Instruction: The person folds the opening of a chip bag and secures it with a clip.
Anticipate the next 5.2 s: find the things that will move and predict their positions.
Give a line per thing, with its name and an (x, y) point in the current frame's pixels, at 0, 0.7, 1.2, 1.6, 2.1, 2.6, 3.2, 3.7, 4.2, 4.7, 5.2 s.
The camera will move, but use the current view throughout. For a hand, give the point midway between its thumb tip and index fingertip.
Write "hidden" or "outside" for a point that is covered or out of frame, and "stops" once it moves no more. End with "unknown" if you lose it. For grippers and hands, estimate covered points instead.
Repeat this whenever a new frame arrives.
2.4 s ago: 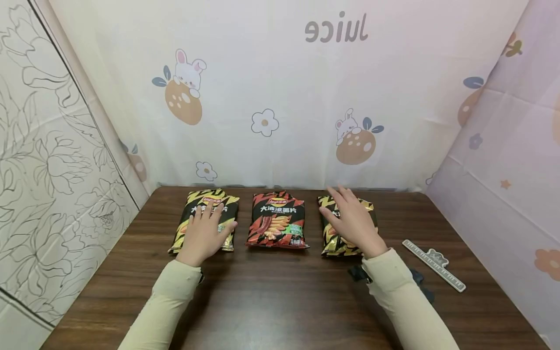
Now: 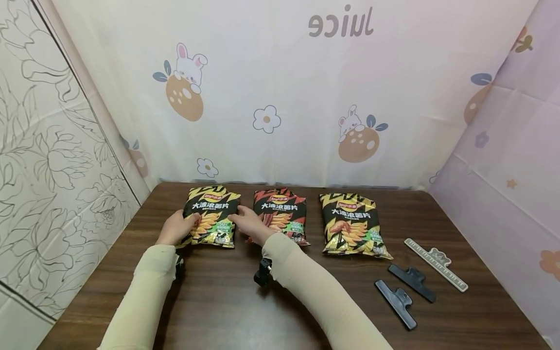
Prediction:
yellow and black chip bag with a torn corner: (210, 216) (210, 216) (209, 217) (208, 217) (208, 218) (210, 219) (212, 221) (215, 222) (218, 223) (224, 225) (232, 227)
left hand: (201, 216) (195, 211) (193, 211) (193, 212) (194, 212) (195, 213) (195, 217) (197, 219) (202, 220) (208, 221) (218, 224)
right hand: (240, 211) (239, 213) (241, 211) (241, 211) (243, 209) (245, 209) (246, 211) (249, 214) (252, 216) (259, 217) (268, 219)

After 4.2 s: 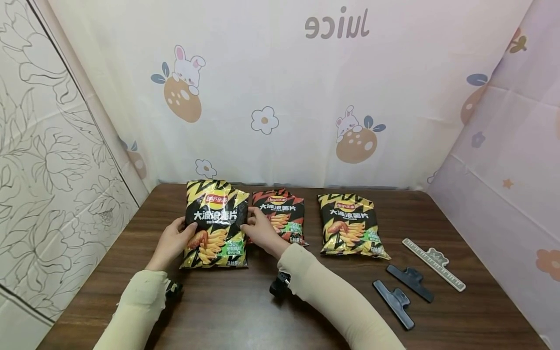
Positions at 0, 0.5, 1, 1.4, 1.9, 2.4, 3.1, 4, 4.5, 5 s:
yellow and black chip bag with a torn corner: (216, 224) (222, 226) (230, 228) (239, 229) (249, 231) (259, 235) (272, 235) (283, 235) stops
left hand: (200, 221) (206, 222) (216, 224) (225, 226) (235, 229) (243, 231) (250, 226) (267, 222) stops
right hand: (250, 217) (257, 218) (266, 219) (275, 221) (286, 223) (296, 227) (309, 228) (320, 230) (324, 232) (327, 226)

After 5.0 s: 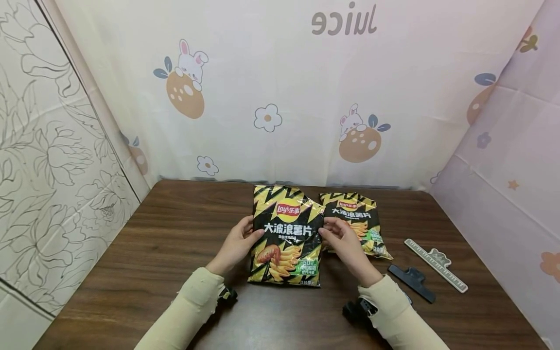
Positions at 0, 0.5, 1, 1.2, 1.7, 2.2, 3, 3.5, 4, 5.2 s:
left hand: (269, 224) (270, 227) (269, 228) (270, 228) (269, 229) (262, 218) (270, 192) (290, 184) (303, 179) (303, 194)
right hand: (330, 225) (331, 214) stops

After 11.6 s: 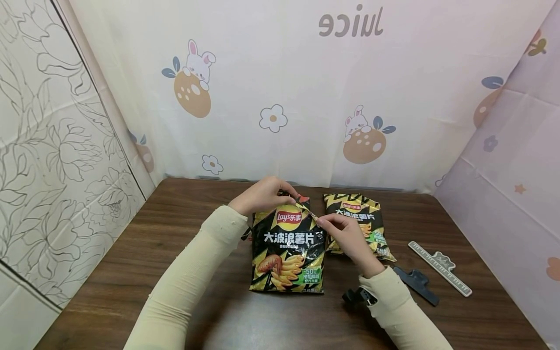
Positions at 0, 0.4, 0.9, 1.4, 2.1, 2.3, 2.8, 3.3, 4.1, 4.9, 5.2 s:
right hand: (327, 222) (325, 223) (326, 223) (326, 224) (327, 226) (327, 226) (328, 227) (328, 226) (349, 222) (398, 239) (410, 248)

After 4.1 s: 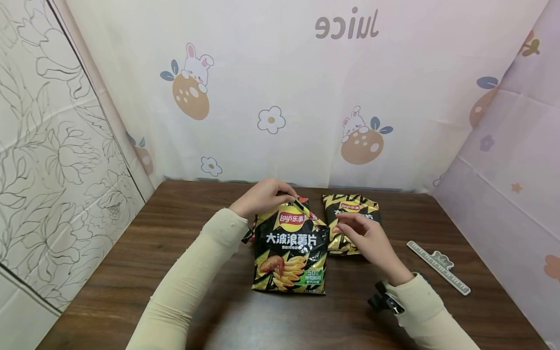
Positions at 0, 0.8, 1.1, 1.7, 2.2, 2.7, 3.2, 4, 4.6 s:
right hand: (347, 222) (396, 239) (408, 247) (411, 267) (412, 271) (410, 276) (406, 282) (406, 291) (409, 295)

